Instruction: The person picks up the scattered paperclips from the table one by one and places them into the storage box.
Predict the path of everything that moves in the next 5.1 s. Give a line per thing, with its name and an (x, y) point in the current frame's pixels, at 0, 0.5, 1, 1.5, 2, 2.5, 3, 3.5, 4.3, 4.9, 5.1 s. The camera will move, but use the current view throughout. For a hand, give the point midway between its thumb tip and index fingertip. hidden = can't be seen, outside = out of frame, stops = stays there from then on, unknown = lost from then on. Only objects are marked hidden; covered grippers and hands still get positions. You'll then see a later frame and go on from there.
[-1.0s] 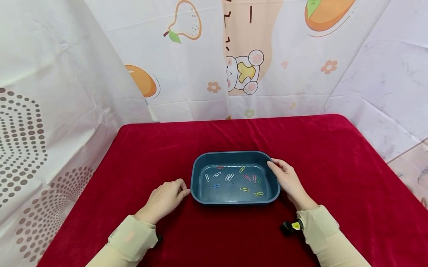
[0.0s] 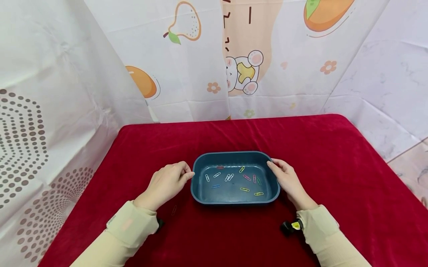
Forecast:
left hand: (189, 177) (202, 172) (212, 174) (221, 179) (227, 183) (229, 187) (228, 187) (222, 184) (201, 177) (183, 177) (179, 180)

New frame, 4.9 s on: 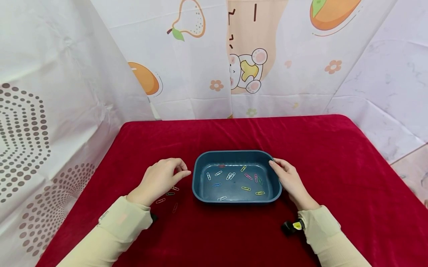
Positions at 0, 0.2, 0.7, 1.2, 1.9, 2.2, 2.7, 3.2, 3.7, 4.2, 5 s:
left hand: (185, 175) (181, 178) (175, 187) (175, 191) (174, 192) (174, 192) (174, 192) (174, 191) (173, 191) (174, 188) (180, 177)

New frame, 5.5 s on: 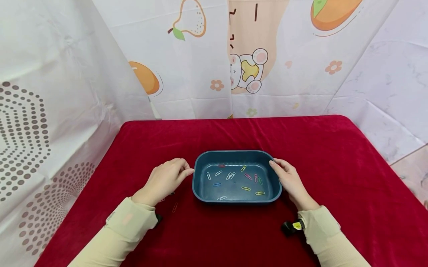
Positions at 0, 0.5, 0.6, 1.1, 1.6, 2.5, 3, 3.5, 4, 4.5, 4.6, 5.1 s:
left hand: (188, 175) (199, 181) (201, 182) (208, 185) (208, 185) (185, 169) (176, 174) (172, 181) (170, 189) (169, 195) stops

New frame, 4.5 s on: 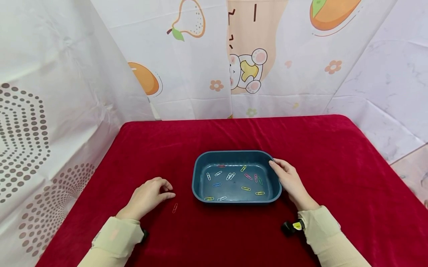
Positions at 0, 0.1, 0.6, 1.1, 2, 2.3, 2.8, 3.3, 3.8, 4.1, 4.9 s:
green paperclip: (171, 193) (171, 193) (171, 192) hidden hidden hidden hidden (183, 169) (191, 170) (198, 169) hidden
left hand: (169, 196) (169, 196) (168, 198) (167, 197) (169, 189) (171, 186) (175, 181) (180, 174) (189, 173) (196, 173) (208, 181)

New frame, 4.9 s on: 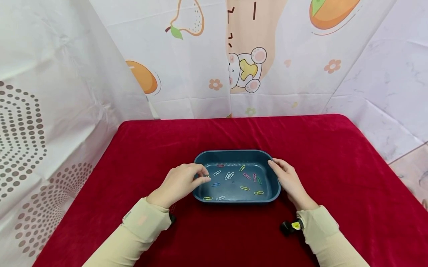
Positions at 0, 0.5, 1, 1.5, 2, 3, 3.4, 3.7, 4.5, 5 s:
left hand: (207, 181) (206, 182) (199, 176) (182, 172) (170, 180) (163, 195) (162, 202) (161, 203) (160, 200) (164, 193)

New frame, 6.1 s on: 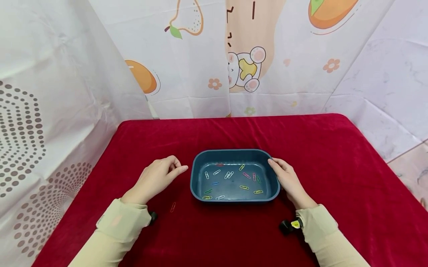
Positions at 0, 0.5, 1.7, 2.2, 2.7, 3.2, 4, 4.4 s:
left hand: (179, 172) (192, 167) (217, 165) (227, 175) (232, 178) (231, 178) (205, 174) (193, 175)

